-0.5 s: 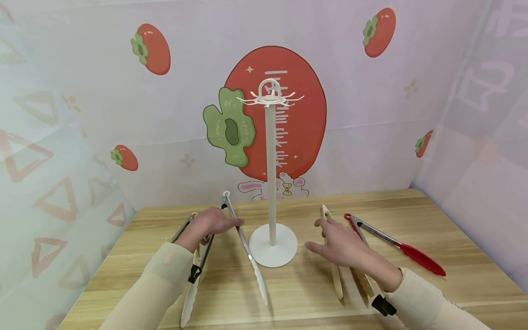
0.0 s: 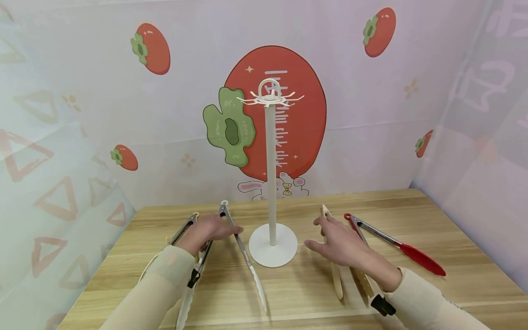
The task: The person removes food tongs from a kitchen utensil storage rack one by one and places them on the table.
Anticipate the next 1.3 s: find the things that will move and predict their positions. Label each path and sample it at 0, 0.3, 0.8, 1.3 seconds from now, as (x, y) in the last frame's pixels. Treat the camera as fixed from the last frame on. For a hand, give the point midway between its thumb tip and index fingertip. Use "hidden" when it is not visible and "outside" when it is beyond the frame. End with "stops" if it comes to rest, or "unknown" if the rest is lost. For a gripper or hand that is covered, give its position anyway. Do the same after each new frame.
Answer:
left hand: (225, 229) (226, 236) (225, 240) (225, 242)

